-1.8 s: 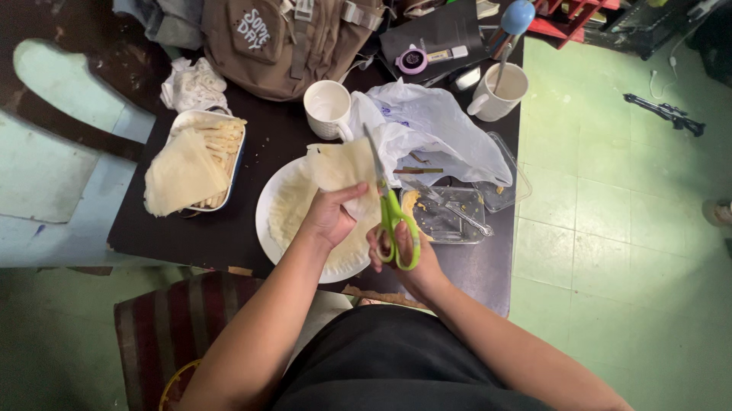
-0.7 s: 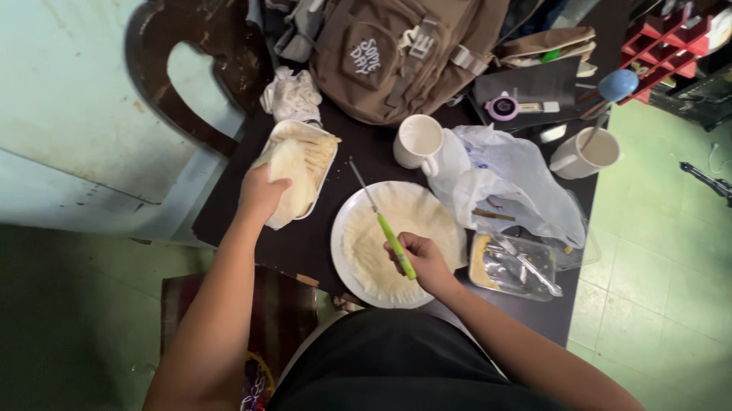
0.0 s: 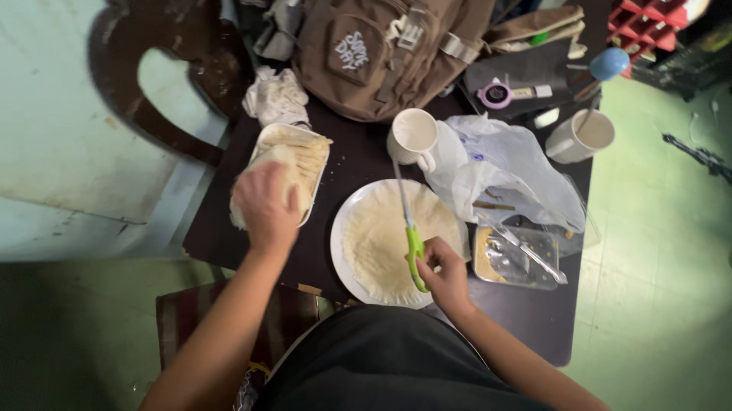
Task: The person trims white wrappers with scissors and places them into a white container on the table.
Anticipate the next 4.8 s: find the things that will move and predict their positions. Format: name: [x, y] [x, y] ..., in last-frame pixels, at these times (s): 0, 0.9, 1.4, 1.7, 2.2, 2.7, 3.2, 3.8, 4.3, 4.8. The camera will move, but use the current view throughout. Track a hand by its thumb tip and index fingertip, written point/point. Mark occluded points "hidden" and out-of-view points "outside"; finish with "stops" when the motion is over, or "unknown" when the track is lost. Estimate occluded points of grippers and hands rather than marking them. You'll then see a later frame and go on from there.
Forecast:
green-handled scissors: [411, 233] [507, 255] [512, 258] stops
folded white wrapper: [274, 177] [279, 192] stops
round white wrapper: [398, 240] [398, 240] [398, 240] [398, 240] [407, 238] [406, 239] [406, 240] [417, 242] [420, 240] [424, 239]
left hand: [295, 191]/[285, 170] [357, 231]/[349, 226] [361, 230]/[352, 216] [358, 229]/[353, 228] [361, 232]/[355, 229] [356, 231]/[353, 219] [358, 229]/[355, 214] [425, 220]/[427, 214] [421, 216]/[417, 218] [435, 219]/[429, 198]
right hand: [415, 259]/[425, 262] [493, 271]/[504, 286] [462, 269]/[468, 268] [438, 260]/[455, 238] [441, 252]/[443, 251] [441, 242]/[446, 242] [442, 235]/[451, 236] [432, 250]/[438, 249] [435, 257]/[437, 256] [440, 248]/[445, 244]

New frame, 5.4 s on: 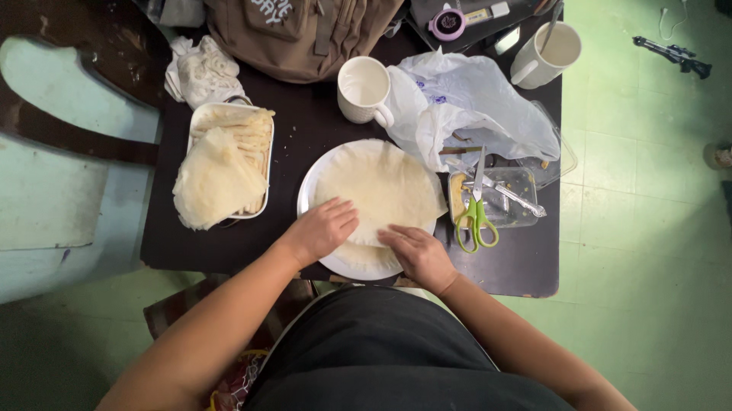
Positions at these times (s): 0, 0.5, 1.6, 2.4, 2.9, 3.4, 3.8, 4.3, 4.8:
green-handled scissors: [476, 205] [476, 205] [476, 205] [476, 205] [476, 205] [476, 205] [476, 205] [476, 205] [490, 216]
round white wrapper: [376, 196] [372, 200] [380, 208] [372, 215] [366, 207] [362, 212] [370, 207] [412, 218] [443, 205]
left hand: [347, 229]/[354, 222] [343, 263]/[342, 253] [355, 204]/[365, 189] [345, 186]/[356, 181] [323, 167]/[355, 169] [358, 186]/[360, 171] [376, 210]/[380, 195] [419, 227]/[420, 215] [449, 209]/[444, 202]
right hand: [393, 248]/[382, 236] [366, 228]/[373, 215] [402, 207]/[390, 201] [406, 203]/[401, 209] [406, 202]/[389, 205] [391, 194]/[383, 194] [398, 194]/[392, 190] [457, 193]/[452, 192] [464, 233]/[485, 230]

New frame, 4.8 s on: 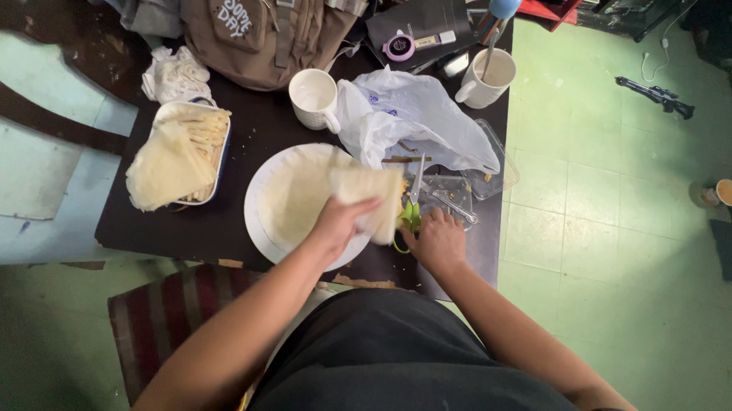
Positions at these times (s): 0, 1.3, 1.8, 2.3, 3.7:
green-handled scissors: [412, 208] [401, 223] [402, 221] [445, 227] [426, 215]
round white wrapper: [372, 198] [287, 144] [305, 141] [305, 151] [357, 188]
left hand: [375, 201]/[376, 197] [308, 142]/[302, 127] [331, 151]/[323, 131] [322, 173]/[323, 142] [359, 218]/[366, 192]
right hand: [402, 230]/[424, 229] [433, 253]/[409, 263] [447, 266]/[397, 253] [510, 251]/[440, 253] [485, 232]/[440, 263]

